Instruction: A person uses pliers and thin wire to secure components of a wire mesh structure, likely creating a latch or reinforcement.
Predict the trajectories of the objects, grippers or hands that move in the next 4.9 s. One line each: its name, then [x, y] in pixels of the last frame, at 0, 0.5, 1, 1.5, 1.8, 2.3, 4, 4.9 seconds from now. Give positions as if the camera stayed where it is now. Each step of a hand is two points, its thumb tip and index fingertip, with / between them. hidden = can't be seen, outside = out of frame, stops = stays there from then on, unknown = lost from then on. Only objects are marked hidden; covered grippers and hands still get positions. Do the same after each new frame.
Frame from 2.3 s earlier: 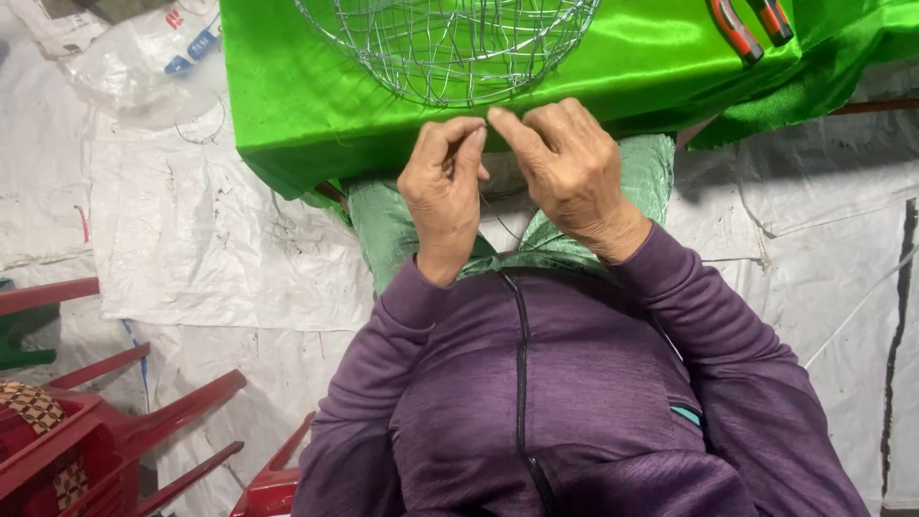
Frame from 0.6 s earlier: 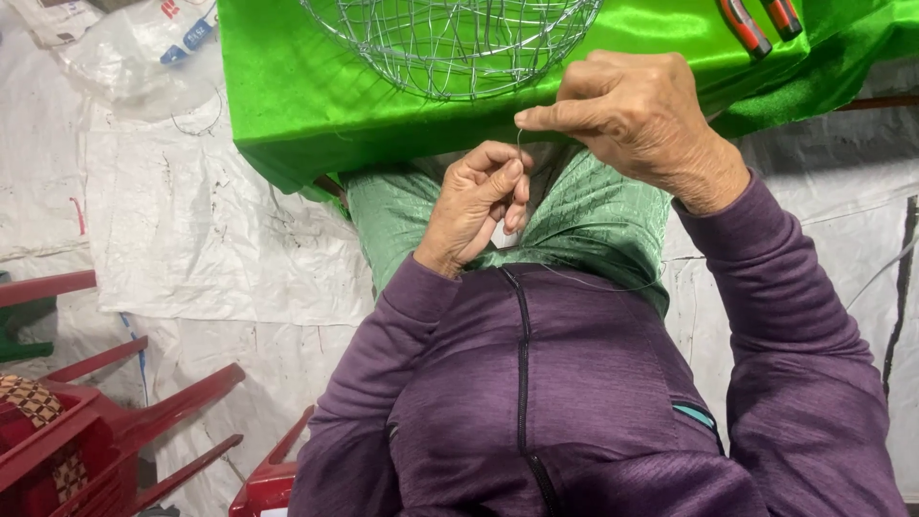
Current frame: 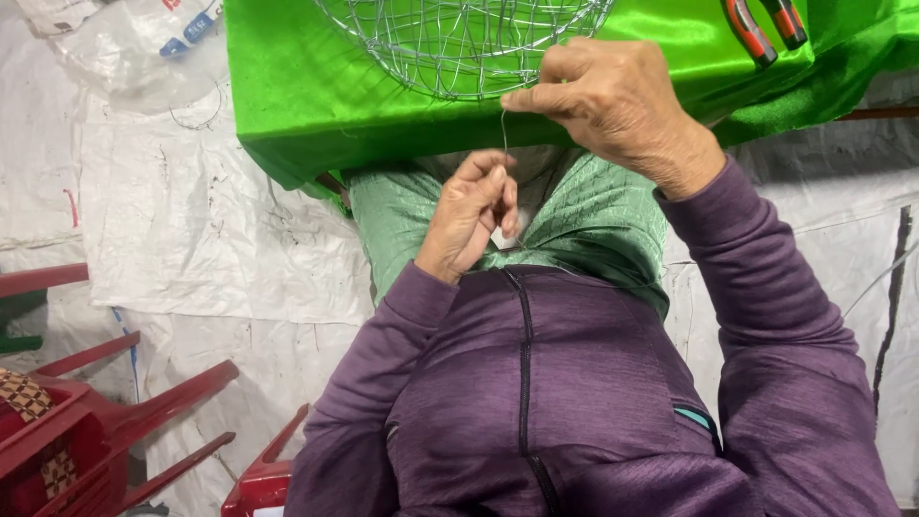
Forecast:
round wire mesh cage: [464, 34] [464, 34] [464, 34] [459, 31] [458, 30] [457, 21] outside outside
thin wire strand: [505, 138] [471, 187] [459, 178] [459, 175] [453, 172] [447, 168] [476, 61] [506, 180]
left hand: [499, 173]/[509, 160] [450, 124]/[452, 109] [441, 112]/[439, 95] [441, 105]/[437, 87] [434, 99]/[429, 83] [426, 84]/[418, 66] outside [478, 58]/[471, 68]
right hand: [539, 88]/[512, 101] [541, 69]/[534, 63] [540, 62]/[550, 56] [548, 54]/[553, 41] [542, 51]/[545, 42] [536, 32]/[540, 24] outside outside

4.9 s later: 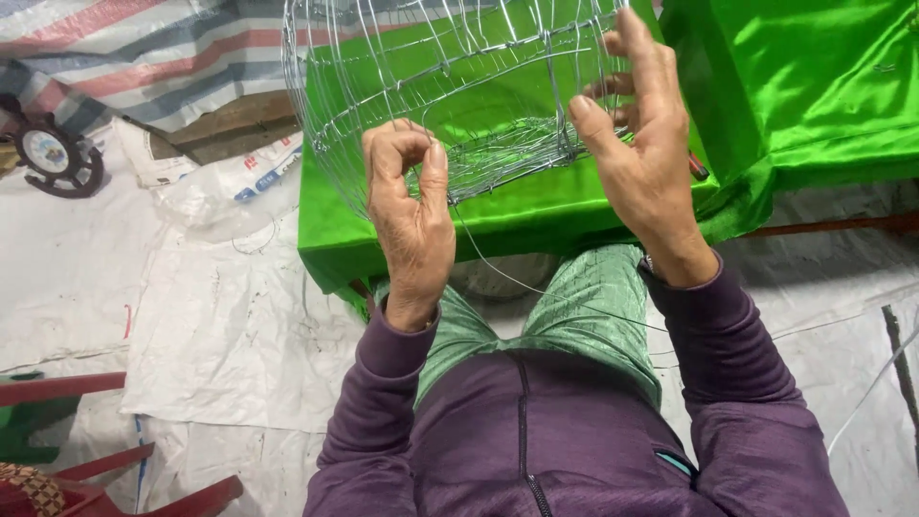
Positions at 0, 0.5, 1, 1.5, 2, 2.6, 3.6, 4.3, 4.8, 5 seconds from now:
round wire mesh cage: [457, 79] [456, 98] [461, 111] [464, 121] [469, 123] [471, 124] [489, 121] [481, 120] stops
thin wire strand: [459, 218] [415, 155] [423, 168] [429, 171] [436, 172] [428, 183] [493, 182] [484, 182] [487, 178] [485, 173]
left hand: [439, 149]/[434, 153] [426, 184]/[421, 179] [437, 193]/[430, 197] [451, 198]/[438, 196] [447, 189]/[395, 152] [467, 195]/[411, 146] [510, 203]/[499, 190] [500, 200]/[499, 183] [493, 197]/[491, 182] [495, 194]/[489, 174]
right hand: [577, 108]/[621, 7] [576, 132]/[561, 71] [569, 105]/[568, 97] [574, 111]/[579, 115] [580, 113]/[590, 113] [585, 112]/[593, 117] [663, 111]/[671, 116] [496, 168]/[477, 159] [510, 151]/[494, 161] [502, 150]/[492, 154]

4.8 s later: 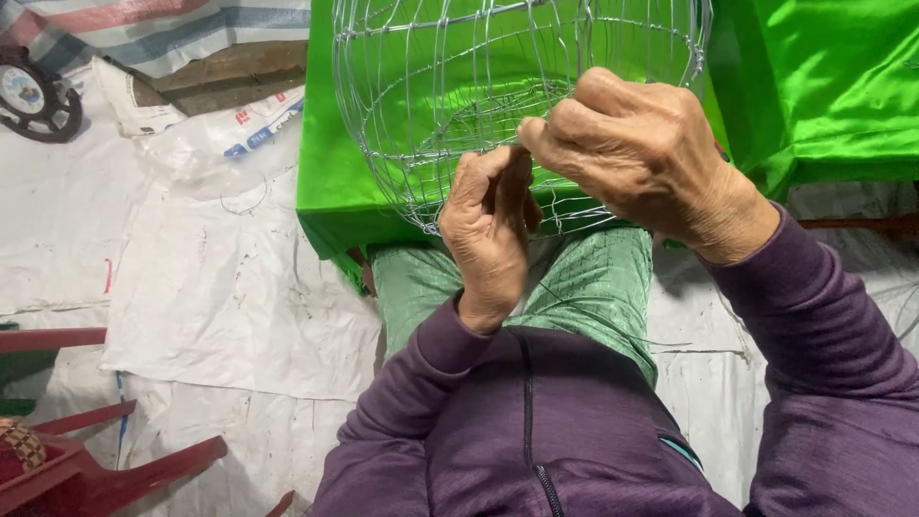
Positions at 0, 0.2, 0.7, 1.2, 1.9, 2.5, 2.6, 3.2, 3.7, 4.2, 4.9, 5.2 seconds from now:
round wire mesh cage: [517, 86] [512, 89] [514, 85] [519, 88] [522, 78] [529, 81] [518, 76] [518, 77] [548, 87] [549, 30] [571, 28] [578, 30]
thin wire strand: [520, 146] [519, 140] [519, 134] [510, 133] [512, 117] [544, 115] [533, 106] [545, 104] [555, 124] [493, 116] [488, 105] [482, 119]
left hand: [524, 167]/[526, 149] [527, 163]/[524, 140] [520, 157]/[526, 131] [508, 150]/[504, 130] [506, 137]/[497, 103] [516, 147]/[520, 119] [515, 141]/[523, 110] [538, 147]/[538, 128] [553, 153]/[549, 124] [487, 131]/[486, 123] [477, 115]/[475, 111] [472, 130]/[469, 124]
right hand: [546, 120]/[528, 128] [538, 118]/[528, 121] [529, 118]/[526, 103] [536, 147]/[521, 120] [550, 113]/[540, 96] [566, 85]/[560, 78] [551, 89]/[552, 89] [574, 70]/[581, 97] [566, 93]/[568, 92] [514, 141]/[517, 107] [506, 137]/[518, 96] [502, 145]/[510, 111]

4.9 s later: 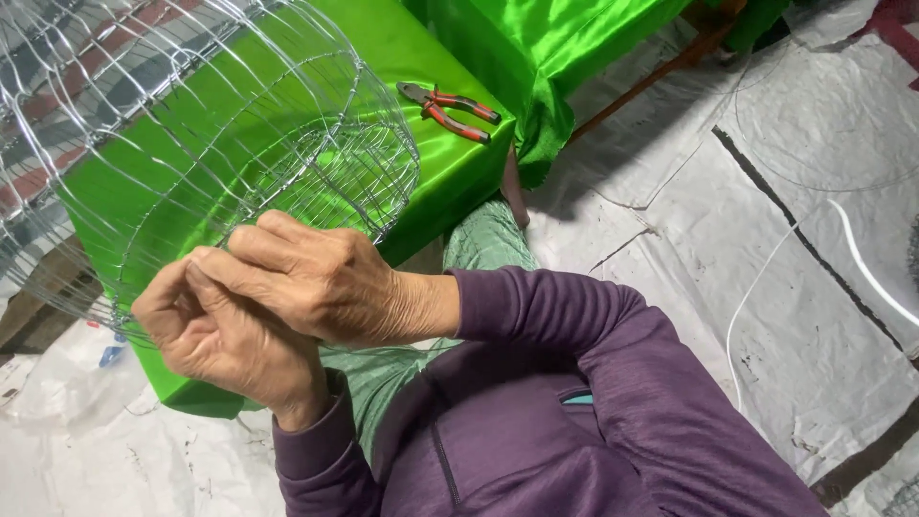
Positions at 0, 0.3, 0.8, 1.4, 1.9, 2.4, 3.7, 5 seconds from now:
round wire mesh cage: [201, 144] [213, 138] [236, 135] [233, 133] [218, 154] [220, 217] [220, 217] [251, 216]
thin wire strand: [189, 261] [199, 275] [249, 306] [259, 330] [277, 332] [301, 296] [316, 306] [279, 305]
left hand: [200, 264]/[191, 266] [208, 279]/[198, 279] [218, 305]/[200, 307] [217, 305]/[177, 284] [236, 311]/[219, 304] [294, 333]/[254, 316] [288, 323]/[291, 313] [264, 313]/[261, 311]
right hand: [233, 276]/[195, 250] [237, 284]/[208, 259] [270, 305]/[242, 282] [258, 321]/[230, 305] [283, 325]/[275, 324] [322, 289]/[307, 288] [361, 297]/[354, 295] [362, 75]/[371, 50]

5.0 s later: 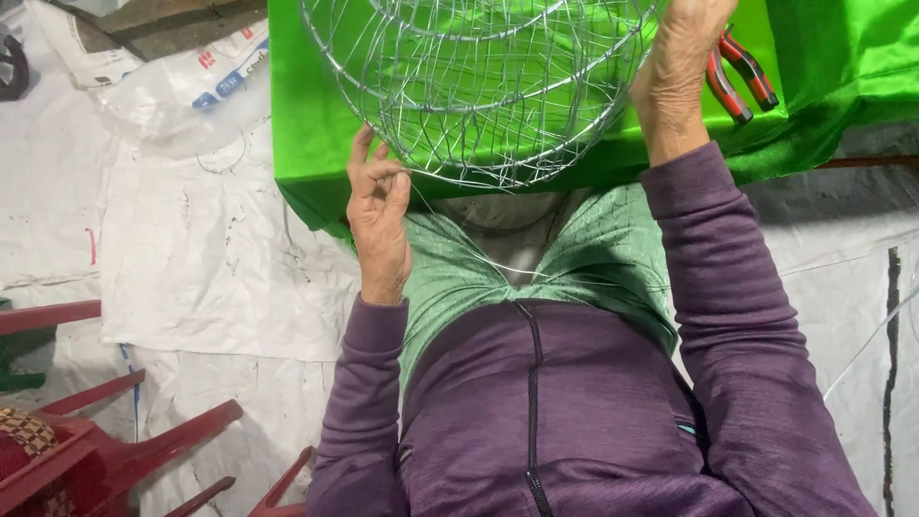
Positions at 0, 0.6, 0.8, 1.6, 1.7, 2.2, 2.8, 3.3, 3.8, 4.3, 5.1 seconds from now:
round wire mesh cage: [481, 69] [480, 59] [481, 60] [471, 84] stops
thin wire strand: [424, 175] [449, 154] [457, 161] [476, 157] [473, 156] [477, 195] [478, 193] [482, 191] [480, 187] [478, 182] [499, 181]
left hand: [406, 174]/[403, 171] [431, 154]/[432, 148] [448, 168]/[447, 165] [439, 154]/[440, 152] [438, 151]/[441, 151] [442, 151]/[438, 137] [446, 150]/[433, 128] [441, 146]/[436, 129] [441, 144]/[434, 126] [441, 142]/[436, 128] [483, 181]/[486, 169]
right hand: outside outside outside [534, 164]/[536, 163] [538, 146]/[542, 148] [540, 125]/[548, 131] [542, 119]/[551, 126] [540, 112]/[554, 118] [542, 107]/[555, 116] [540, 112]/[553, 120] [523, 192]/[511, 165]

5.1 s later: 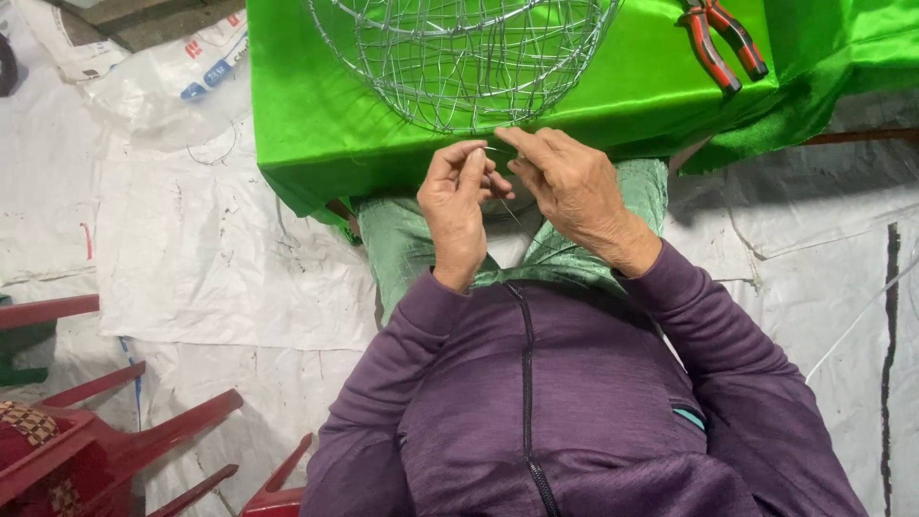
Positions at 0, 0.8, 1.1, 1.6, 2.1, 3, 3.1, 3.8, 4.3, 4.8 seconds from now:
thin wire strand: [491, 149] [496, 175] [482, 151] [455, 144] [460, 149] [466, 139] [472, 139] [445, 155] [444, 146] [438, 136]
left hand: [475, 151]/[479, 139] [497, 182]/[503, 170] [478, 171]/[477, 153] [446, 156]/[447, 152] [447, 157]/[449, 154] [472, 185]/[464, 155] [476, 185]/[471, 155] [458, 181]/[458, 173] [446, 153]/[444, 143] [442, 141]/[442, 134]
right hand: [514, 159]/[502, 131] [528, 161]/[507, 166] [506, 136]/[492, 126] [494, 230]/[485, 212] [496, 248]/[490, 244] [523, 127]/[521, 105] [520, 121]/[527, 104] [478, 118]/[467, 112] [469, 108]/[453, 96] [467, 94]/[445, 95]

